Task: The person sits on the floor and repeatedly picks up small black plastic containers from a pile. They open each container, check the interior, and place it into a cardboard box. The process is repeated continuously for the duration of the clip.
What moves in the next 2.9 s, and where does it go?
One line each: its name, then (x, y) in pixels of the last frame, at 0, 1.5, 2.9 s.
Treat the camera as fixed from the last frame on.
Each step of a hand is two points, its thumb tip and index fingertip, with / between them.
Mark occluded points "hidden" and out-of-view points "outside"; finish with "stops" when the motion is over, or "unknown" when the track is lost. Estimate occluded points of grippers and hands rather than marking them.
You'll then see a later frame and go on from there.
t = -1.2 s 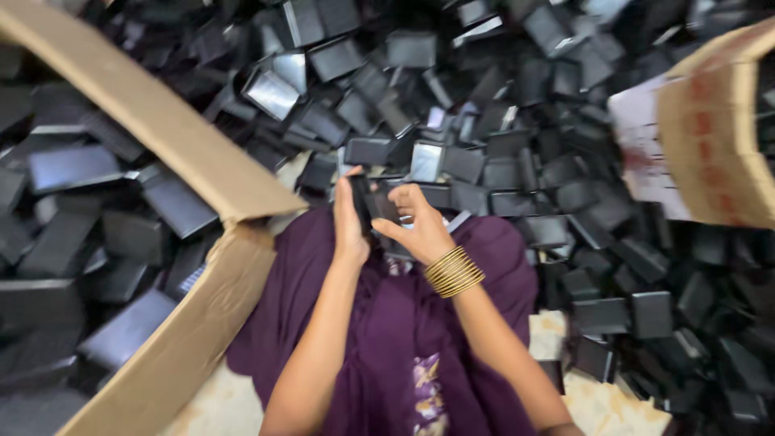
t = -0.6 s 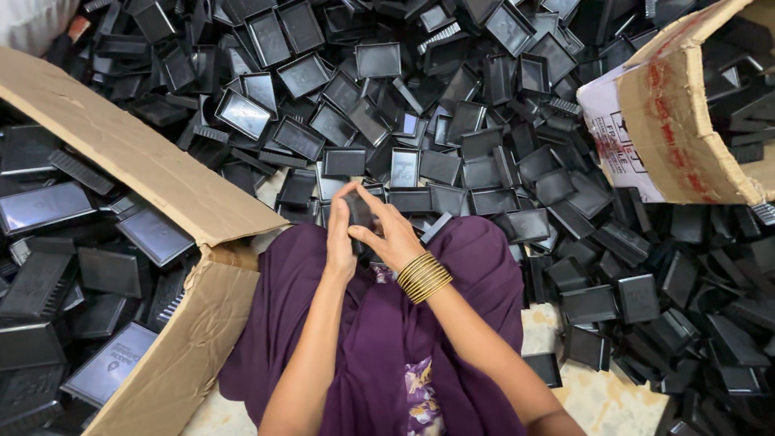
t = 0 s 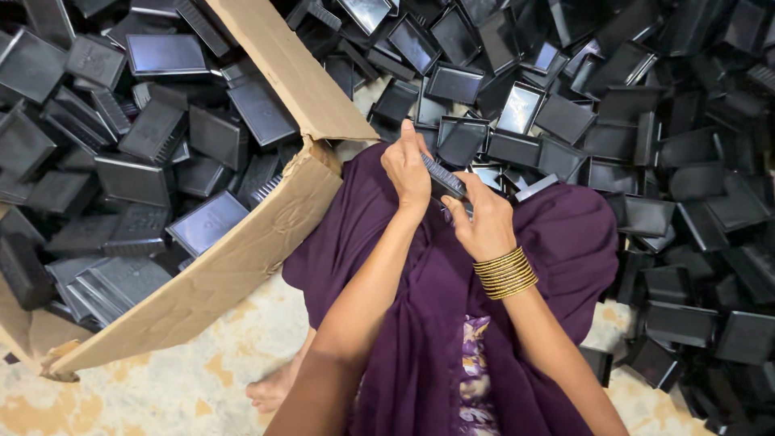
black plastic container half: (455, 84) (401, 151) (452, 147)
left hand: (405, 123)/(427, 156) (358, 136)/(384, 113) (424, 120)/(449, 110)
right hand: (447, 198)/(456, 176) (488, 145)/(485, 128) (441, 180)/(463, 129)

